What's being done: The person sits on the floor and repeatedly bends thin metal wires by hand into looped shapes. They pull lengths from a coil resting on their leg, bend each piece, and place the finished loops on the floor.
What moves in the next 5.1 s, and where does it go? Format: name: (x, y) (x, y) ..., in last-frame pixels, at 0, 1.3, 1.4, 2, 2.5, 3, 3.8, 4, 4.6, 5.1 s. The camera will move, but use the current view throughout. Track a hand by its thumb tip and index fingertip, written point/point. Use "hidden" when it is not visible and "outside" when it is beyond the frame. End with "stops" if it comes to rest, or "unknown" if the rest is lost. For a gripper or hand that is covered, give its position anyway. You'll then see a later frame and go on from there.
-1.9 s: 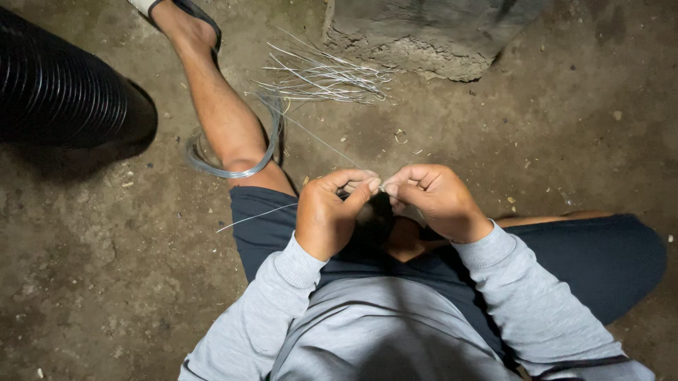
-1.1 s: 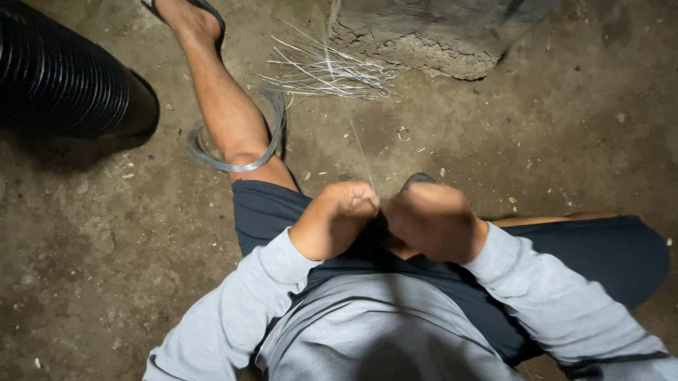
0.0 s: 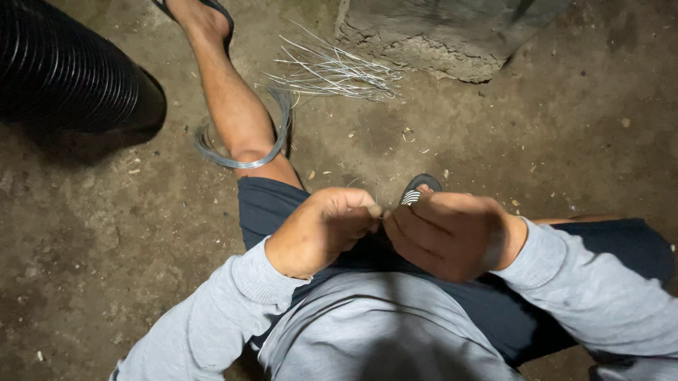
thin metal wire: (380, 214) (381, 215) (386, 216) (418, 237) (439, 180) (374, 66) hidden hidden hidden hidden
left hand: (375, 216)/(379, 229) (378, 223)/(378, 227) (378, 225)/(380, 206) (393, 254)/(402, 245) (297, 219)/(290, 232) (264, 165)/(248, 146) (255, 165)/(254, 160) (260, 166)/(256, 161) (246, 186)/(250, 178) (331, 253)/(333, 242)
right hand: (403, 255)/(404, 245) (409, 246)/(393, 225) (412, 221)/(405, 214) (486, 239)/(495, 240) (602, 140)/(598, 166) (450, 78)/(447, 81) (379, 168)/(381, 159) (372, 171)/(370, 164) (359, 188)/(357, 180) (347, 167)/(331, 155)

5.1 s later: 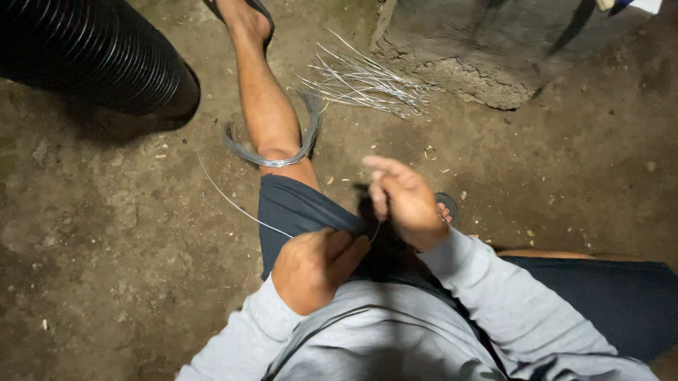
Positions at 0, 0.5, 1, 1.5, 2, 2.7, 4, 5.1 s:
thin metal wire: (293, 237) (389, 265) (385, 271) (359, 244) (368, 165) (393, 170) (302, 194) (375, 195)
left hand: (356, 254)/(359, 243) (277, 177)/(255, 143) (295, 159)/(310, 153) (308, 141)/(318, 129) (370, 166)/(378, 157) (387, 178)/(389, 171) (141, 160)/(163, 156) (389, 199)/(383, 181)
right hand: (376, 173)/(362, 160) (448, 183)/(446, 161) (410, 217)/(399, 197) (399, 226)/(380, 209) (404, 186)/(410, 163) (403, 161)/(410, 151) (427, 216)/(430, 210) (401, 199)/(398, 200)

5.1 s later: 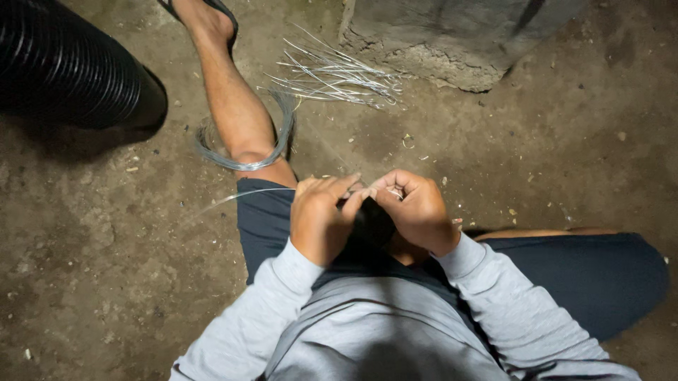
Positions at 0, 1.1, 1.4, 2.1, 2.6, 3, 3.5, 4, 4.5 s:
thin metal wire: (350, 190) (368, 197) (364, 198) (356, 205) (363, 204) (375, 200) (371, 203) (377, 203) (390, 191)
left hand: (363, 194)/(355, 176) (362, 197)/(356, 203) (366, 209)/(362, 222) (361, 242)/(365, 231) (365, 227)/(366, 235) (374, 226)/(375, 228) (377, 238)/(379, 234) (375, 231)/(372, 238) (383, 221)/(395, 186)
right hand: (376, 193)/(373, 194) (380, 199)/(378, 200) (387, 234)/(379, 212) (387, 228)/(386, 237) (388, 234)/(388, 222) (397, 229)/(402, 214) (399, 229)/(400, 239) (400, 231)/(401, 230) (414, 226)/(410, 219)

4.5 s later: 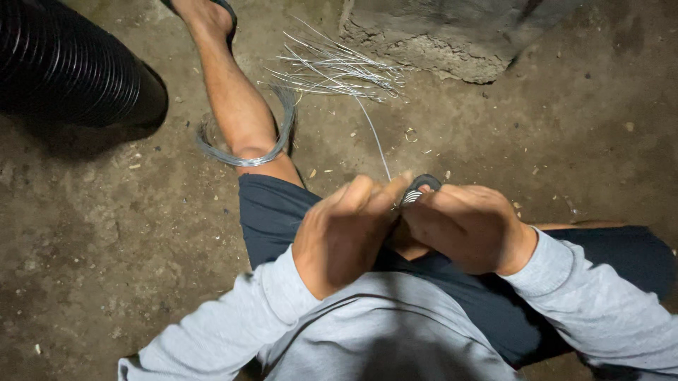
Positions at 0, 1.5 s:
thin metal wire: (390, 185) (384, 151)
left hand: (383, 215)/(395, 180) (283, 195)/(291, 205)
right hand: (415, 221)/(410, 213) (501, 100)/(498, 103)

